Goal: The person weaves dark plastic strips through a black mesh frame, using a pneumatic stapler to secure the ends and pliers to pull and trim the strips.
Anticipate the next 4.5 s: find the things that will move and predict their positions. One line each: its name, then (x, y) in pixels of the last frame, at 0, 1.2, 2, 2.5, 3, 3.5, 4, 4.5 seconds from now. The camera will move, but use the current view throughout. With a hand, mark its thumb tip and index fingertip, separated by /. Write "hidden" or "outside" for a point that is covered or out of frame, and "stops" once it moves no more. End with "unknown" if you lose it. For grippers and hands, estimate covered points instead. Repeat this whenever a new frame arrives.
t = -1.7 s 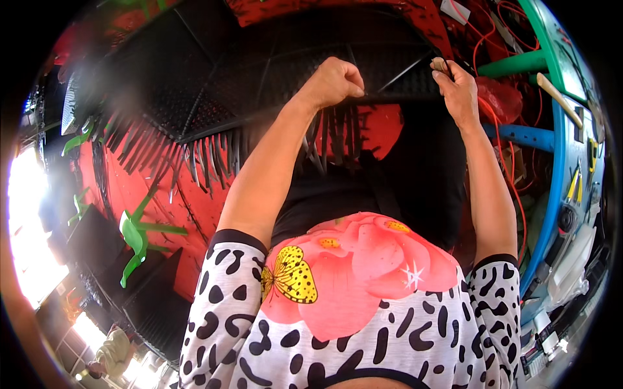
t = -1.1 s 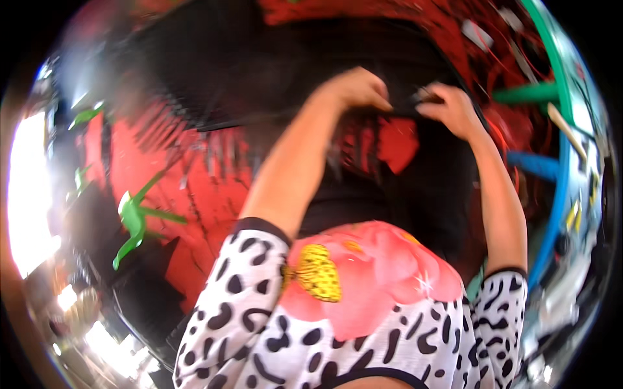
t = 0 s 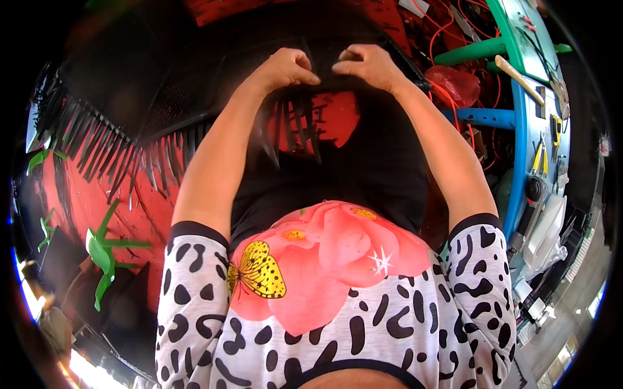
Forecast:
black woven mesh frame: (258, 78) (240, 83) (237, 79) (239, 74) (257, 69) (291, 57) (319, 47) (259, 62)
left hand: (316, 78)/(309, 71) (259, 89)/(255, 74) (279, 70)/(272, 72) (280, 75)/(268, 69) (278, 75)/(263, 76) (277, 72)/(264, 73) (265, 72)/(256, 71) (267, 78)/(260, 78)
right hand: (336, 66)/(343, 60) (329, 70)/(324, 52) (319, 66)/(311, 52) (308, 67)/(306, 56) (347, 61)/(347, 49) (462, 97)/(468, 84) (535, 206)/(539, 201) (370, 56)/(364, 43)

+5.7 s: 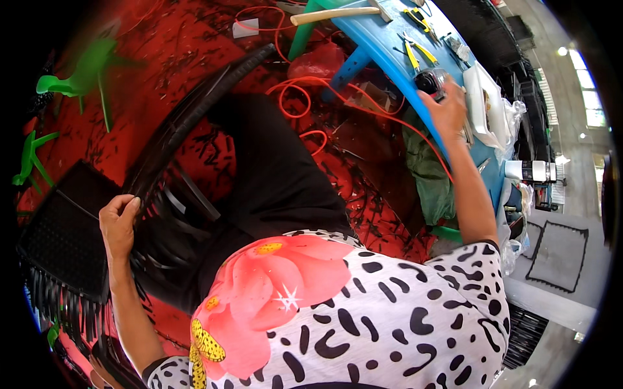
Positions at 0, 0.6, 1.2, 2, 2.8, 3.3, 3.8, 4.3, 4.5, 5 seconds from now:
black woven mesh frame: (161, 146) (145, 177) (139, 185) (143, 186) (147, 182) (149, 174) stops
gray pneumatic stapler: (434, 88) (449, 73) (173, 208) (173, 214) (187, 203) (240, 165) (206, 190) (183, 199) (188, 195) (189, 196)
left hand: (134, 197)/(136, 199) (155, 179)/(152, 181) (158, 177)/(156, 183) (159, 182)/(158, 182) (157, 179)/(155, 180) (171, 170)/(166, 163) stops
right hand: (421, 91)/(444, 74) (446, 101)/(452, 90) (248, 163)/(189, 150) (241, 173)/(188, 162) (263, 171)/(213, 149) (311, 161)/(271, 116) (289, 163)/(233, 136) (264, 161)/(211, 145) stops

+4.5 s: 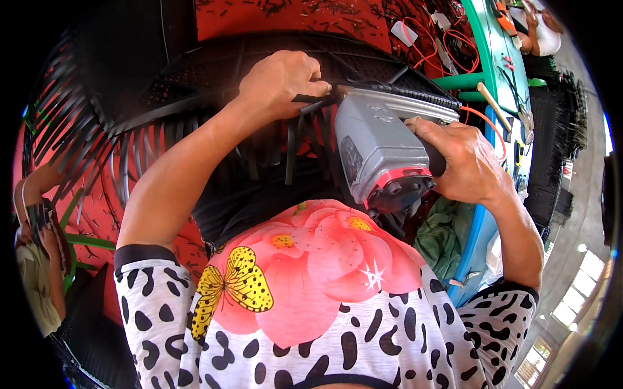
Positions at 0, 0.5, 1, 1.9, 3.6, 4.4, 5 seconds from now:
black woven mesh frame: (282, 68) (283, 68) (295, 68) (358, 65) (310, 63) (312, 63) (314, 57)
gray pneumatic stapler: (386, 148) (383, 148) (385, 156) (495, 215) (509, 221) stops
yellow-handled cutting pliers: (504, 172) (504, 172) (504, 172) (504, 172) (360, 116) (361, 109) (334, 105)
short dark plastic strip: hidden hidden hidden hidden hidden (321, 96) (323, 116)
left hand: (325, 87)/(307, 81) (324, 88)/(307, 79) (320, 82)/(305, 78) (315, 77)/(328, 60) (301, 94)/(323, 86) (310, 92)/(329, 86) (316, 94)/(337, 92)
right hand: (426, 170)/(411, 123) (424, 170)/(409, 123) (416, 166)/(407, 124) (478, 225)/(490, 226) (365, 144)/(392, 110) (365, 132)/(392, 104) (335, 135)/(364, 106)

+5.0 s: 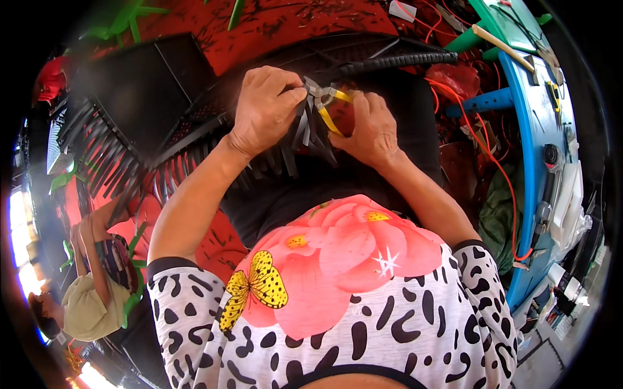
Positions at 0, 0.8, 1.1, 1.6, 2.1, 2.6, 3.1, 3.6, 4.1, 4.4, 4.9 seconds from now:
black woven mesh frame: (273, 68) (288, 60) (288, 60) (288, 60) (233, 101) (280, 73) (231, 100) (229, 99) (203, 103) stops
yellow-handled cutting pliers: (326, 101) (547, 121) (551, 96) (542, 109) stops
short dark plastic strip: (303, 115) (291, 68) (280, 60) (191, 116) hidden hidden hidden hidden hidden hidden hidden
left hand: (292, 98)/(304, 90) (297, 71)/(297, 68) (288, 73)/(293, 67) (187, 128)/(186, 117) (225, 116)/(227, 111) (186, 123)/(189, 119) (189, 127)/(191, 119) (204, 111)/(207, 110) (207, 111)/(205, 106) (206, 135)/(197, 118) (213, 143)/(205, 121)
right hand: (338, 129)/(351, 93) (535, 110)/(551, 116) (545, 98)/(561, 108) (558, 166)/(571, 172) (553, 180)/(562, 182) (540, 185)/(551, 187) (551, 172)/(559, 170) (500, 95)/(499, 80) (229, 108)/(220, 105) (232, 110)/(224, 108) (233, 116)/(226, 113)

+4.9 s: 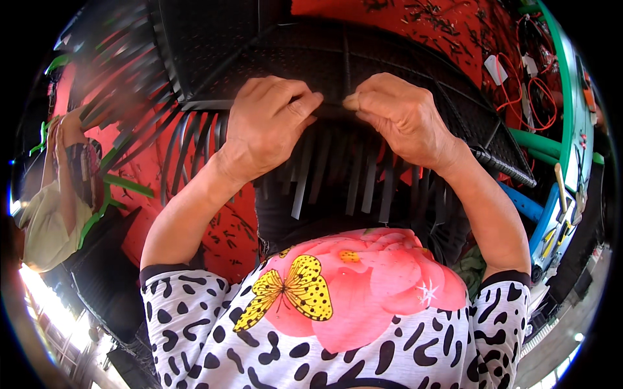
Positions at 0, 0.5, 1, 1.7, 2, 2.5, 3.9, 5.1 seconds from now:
black woven mesh frame: (326, 70) (333, 68) (411, 84) (412, 80) (410, 77) (403, 85) (320, 68) (390, 80)
gray pneumatic stapler: (529, 286) (529, 286) (529, 286) (529, 286) (529, 286) hidden hidden (529, 271)
left hand: (302, 116)/(320, 93) (300, 115)/(317, 96) (295, 105)/(308, 90) (264, 88)/(272, 75) (261, 88)/(267, 75) (295, 88)/(296, 81) (305, 110)/(316, 93) (252, 92)/(258, 76)
right hand: (362, 113)/(355, 104) (371, 116)/(367, 85) (486, 161)/(500, 147) (530, 238)/(536, 237) (528, 234)/(542, 239) (531, 250)/(534, 247) (358, 107)/(346, 102) (514, 272)/(524, 276)

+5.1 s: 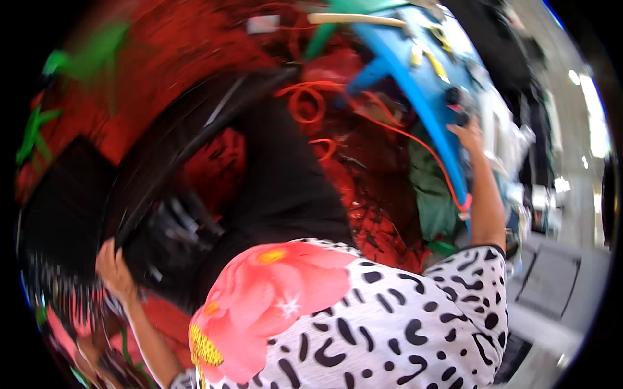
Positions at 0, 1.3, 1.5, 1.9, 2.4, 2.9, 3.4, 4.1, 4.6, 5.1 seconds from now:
black woven mesh frame: (156, 160) (111, 227) (112, 229) (111, 236) (109, 235) (108, 236) (114, 216) (154, 154) (150, 154) (133, 199)
gray pneumatic stapler: (459, 107) (74, 210) (70, 228) (74, 231) (73, 225) (66, 245) (63, 227) (449, 95) (454, 81) (448, 100)
left hand: (115, 247)/(110, 237) (137, 240)/(128, 234) (138, 241)/(129, 236) (135, 250)/(130, 244) (134, 249)/(127, 244) (139, 242)/(97, 236) (134, 240)/(105, 223) (119, 228)/(113, 220) (125, 225)/(117, 215) (112, 233)/(104, 227)
right hand: (455, 124)/(468, 115) (124, 115)/(127, 108) (111, 142)/(127, 132) (115, 142)/(128, 141) (120, 123)/(133, 134) (105, 157)/(130, 147) (131, 137)/(152, 120) (446, 122)/(460, 106) (452, 88)/(467, 77) (253, 82)/(236, 69)

